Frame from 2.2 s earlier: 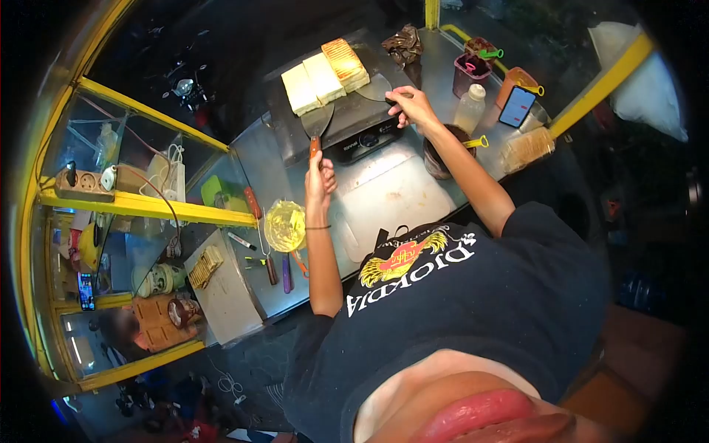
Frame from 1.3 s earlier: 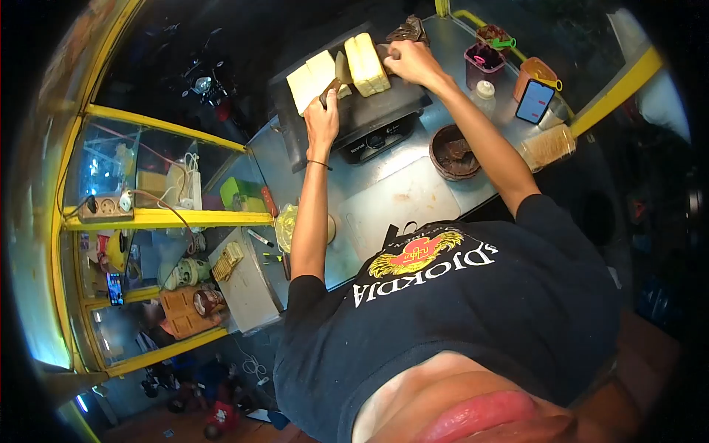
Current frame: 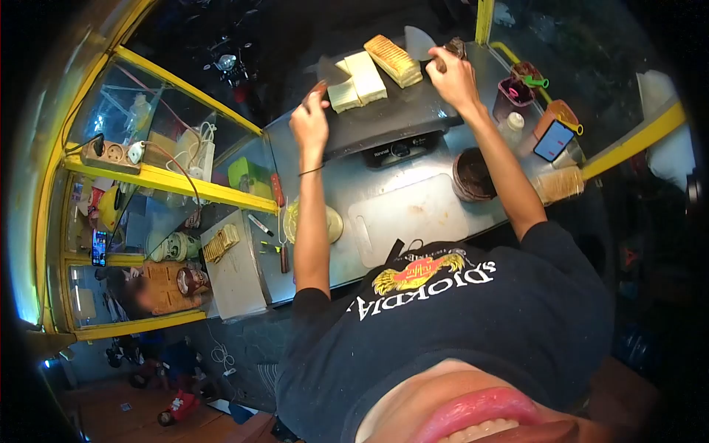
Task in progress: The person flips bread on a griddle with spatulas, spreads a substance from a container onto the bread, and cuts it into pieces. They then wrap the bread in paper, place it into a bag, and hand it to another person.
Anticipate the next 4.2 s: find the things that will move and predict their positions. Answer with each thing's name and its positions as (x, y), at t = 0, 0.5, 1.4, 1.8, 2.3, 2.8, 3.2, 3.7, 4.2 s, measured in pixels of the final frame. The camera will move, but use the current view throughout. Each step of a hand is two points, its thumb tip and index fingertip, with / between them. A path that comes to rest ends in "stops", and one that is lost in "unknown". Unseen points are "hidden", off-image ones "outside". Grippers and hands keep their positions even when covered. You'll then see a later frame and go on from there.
metal spatula with orange-brown handle: (326, 80) (313, 109) (280, 131) (313, 111) (312, 141) (313, 112) (371, 74) (378, 78) (370, 81)
metal spatula with dark brown handle: (423, 47) (399, 92) (414, 93) (388, 83) (414, 100) (430, 42) (404, 66) (417, 91) (413, 92)
toasted bread loaf: (392, 61) (392, 61) (392, 61) (392, 61) (392, 61) (392, 61) (392, 65) (403, 77) (406, 75)
pale split bread loaf: (357, 81) (354, 92) (350, 98) (350, 94) (350, 122) (350, 89) stops
left hand: (315, 89)/(321, 86) (303, 118)/(307, 120) (258, 150)/(275, 154) (302, 126)/(308, 131) (293, 160)/(303, 165) (309, 125)/(311, 128) (377, 87)/(370, 89) (387, 86)/(381, 93) (367, 90)/(372, 101)
right hand: (430, 60)/(430, 51) (401, 104)/(402, 93) (433, 81)/(426, 80) (382, 78)/(382, 85) (409, 116)/(408, 108) (432, 49)/(434, 41) (422, 79)/(419, 70) (448, 79)/(444, 83) (455, 100)/(454, 96)

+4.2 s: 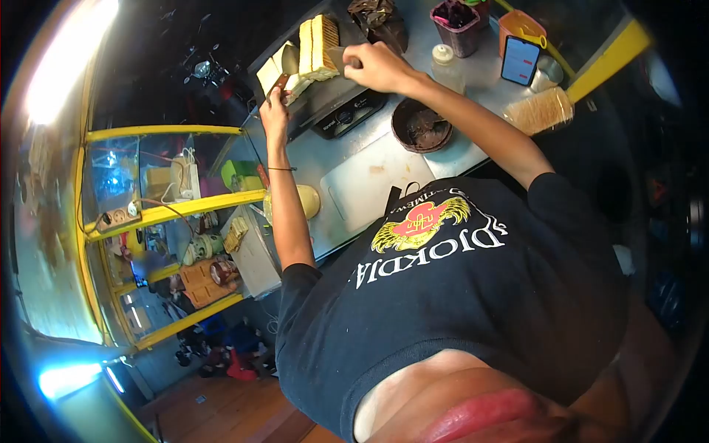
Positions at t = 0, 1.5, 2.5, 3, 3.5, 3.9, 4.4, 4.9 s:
metal spatula with orange-brown handle: (287, 69) (306, 115) (306, 115) (306, 115) (306, 115) (291, 146) (280, 150) (265, 156)
metal spatula with dark brown handle: (338, 58) (337, 68) (360, 61) stops
pale split bread loaf: (277, 72) (277, 72) (277, 72) (277, 72) (277, 72) (277, 72) (282, 97) (278, 102)
yellow plastic spreader: hidden (280, 208) (273, 211) (278, 215) (264, 72) (281, 103) (283, 94) (282, 79)
left hand: (276, 86)/(289, 90) (326, 197)/(337, 196) (298, 221)/(275, 223) (299, 221)/(278, 222) (293, 204)/(299, 194) (287, 175)/(301, 176) (280, 177)/(291, 180) (266, 181)/(276, 183)
right hand: (347, 64)/(349, 58) (286, 117)/(281, 114) (260, 209)/(265, 202) (267, 216)/(276, 216) (267, 69)/(271, 64) (286, 103)/(287, 98) (286, 91)/(281, 86) (290, 72)/(286, 64)

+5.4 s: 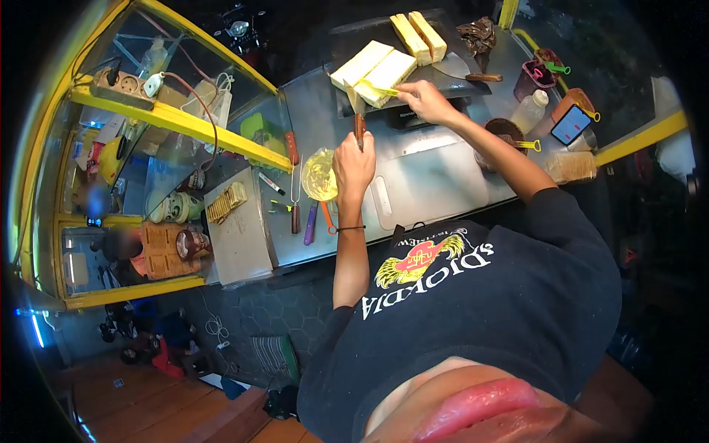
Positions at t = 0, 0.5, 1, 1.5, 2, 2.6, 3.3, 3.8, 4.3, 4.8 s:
metal spatula with orange-brown handle: (358, 107) (357, 110) (357, 108) (353, 109) (359, 108) (347, 114) (348, 126) (339, 130) stops
yellow plastic spreader: (380, 90) (405, 60) (413, 64) (391, 90) (383, 89) (415, 60) (367, 104) (329, 162) (330, 175) (329, 168)
left hand: (368, 128)/(360, 138) (359, 130)/(360, 142) (360, 127)/(359, 140) (354, 127)/(360, 141) (365, 126)/(365, 139) (353, 133)/(358, 144) (353, 145)/(366, 146) (367, 211)/(369, 214) (345, 196)/(316, 196) (333, 210)/(310, 212)
right hand: (402, 86)/(397, 84) (419, 67)/(416, 63) (425, 67)/(419, 63) (407, 91)/(398, 82) (415, 90)/(402, 84) (432, 71)/(430, 62) (395, 104)/(388, 93) (330, 152)/(328, 149) (336, 168)/(335, 168) (346, 144)/(348, 153)

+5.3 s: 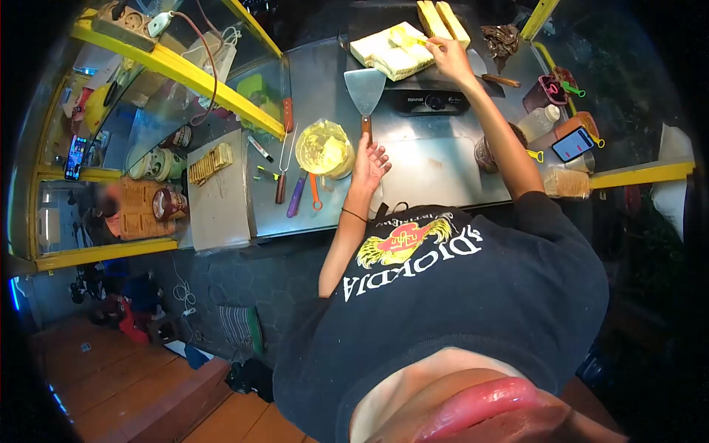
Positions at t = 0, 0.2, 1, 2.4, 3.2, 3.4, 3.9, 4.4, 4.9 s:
metal spatula with orange-brown handle: (366, 102) (373, 120) (387, 130) (345, 85) (349, 85) (355, 85) (358, 84) (375, 93) (405, 94)
yellow plastic spreader: (408, 40) (411, 40) (417, 30) (401, 43) (390, 47) (376, 67) (378, 72) (401, 55) (386, 31)
left hand: (365, 131)/(375, 142) (380, 155)/(382, 165) (373, 169)/(378, 185) (354, 109)/(352, 127) (358, 107)/(355, 125) (362, 107)/(362, 125) (361, 109)/(366, 128) (377, 126)/(373, 143) (412, 119)/(405, 134)
right hand: (427, 43)/(426, 41) (429, 43)/(428, 40) (436, 37)/(434, 33) (417, 40)/(413, 36) (405, 49)/(398, 46) (397, 68)/(391, 62) (401, 74)/(393, 68) (413, 58)/(407, 52) (405, 30)/(400, 31)

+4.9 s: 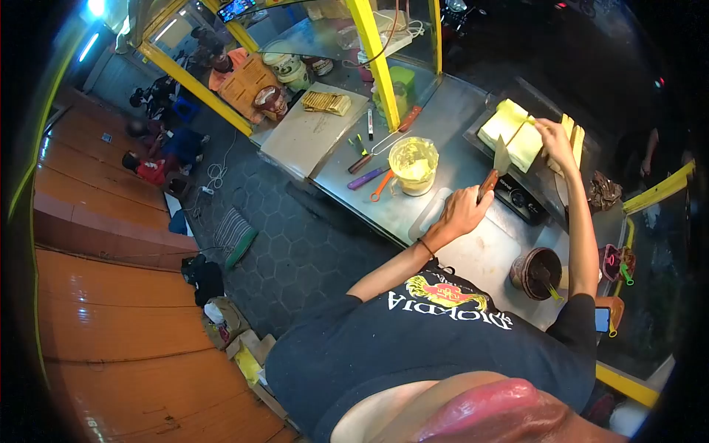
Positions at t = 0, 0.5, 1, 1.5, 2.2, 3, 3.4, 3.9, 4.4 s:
metal spatula with orange-brown handle: (498, 165) (487, 160) (491, 163) (497, 156) (494, 123) (548, 128) (561, 137) (551, 150) (551, 152)
metal spatula with dark brown handle: (563, 195) (563, 195) (563, 195) (563, 195) (563, 195) (581, 203) (580, 203) (580, 212) (588, 165)
pale split bread loaf: (512, 134) (516, 133) (529, 122) stops
yellow plastic spreader: (523, 116) (522, 140) (514, 132) (422, 157) stops
left hand: (490, 190)/(478, 198) (479, 184)/(471, 196) (484, 189)/(478, 203) (493, 184)/(485, 188) (481, 140)/(474, 156) (544, 141)/(533, 152) (557, 153)/(543, 155) (549, 157)/(538, 157) (548, 160)/(536, 160)
right hand: (536, 126)/(533, 124) (531, 148)/(530, 147) (538, 140)/(536, 140) (432, 153)/(434, 149) (585, 204)/(597, 199) (594, 211)/(588, 209) (588, 172)/(587, 169) (590, 181)/(584, 180) (576, 172)/(580, 165)

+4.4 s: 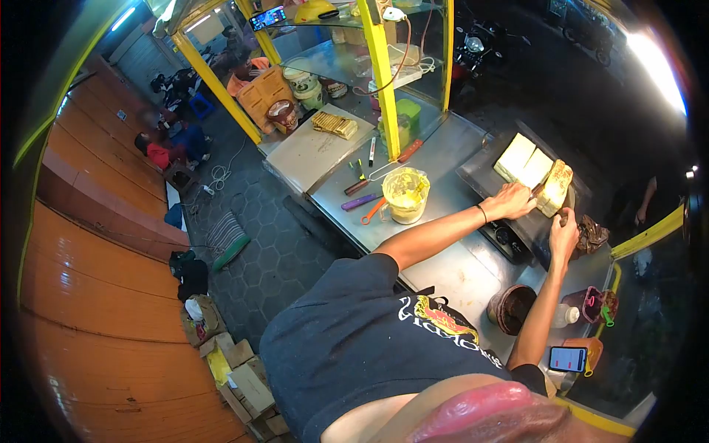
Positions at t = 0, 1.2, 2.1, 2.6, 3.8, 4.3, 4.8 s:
metal spatula with orange-brown handle: (537, 193) (510, 212) stops
metal spatula with dark brown handle: (568, 204) (407, 182) hidden hidden hidden hidden hidden
crumpled white tissue: hidden (312, 107) (392, 115) (334, 101) (281, 128) (296, 127) (293, 128)
left hand: (533, 200)/(522, 199) (304, 198)/(313, 203) (147, 103)/(150, 87) (154, 86)/(161, 74) (288, 150)/(297, 152) (297, 139)/(305, 126) (298, 130)/(291, 146)
right hand: (560, 213)/(566, 207) (317, 139)/(316, 130) (391, 111)/(397, 109) (338, 107)/(343, 104) (285, 134)/(286, 130) (305, 130)/(307, 132) (300, 138)/(304, 137)

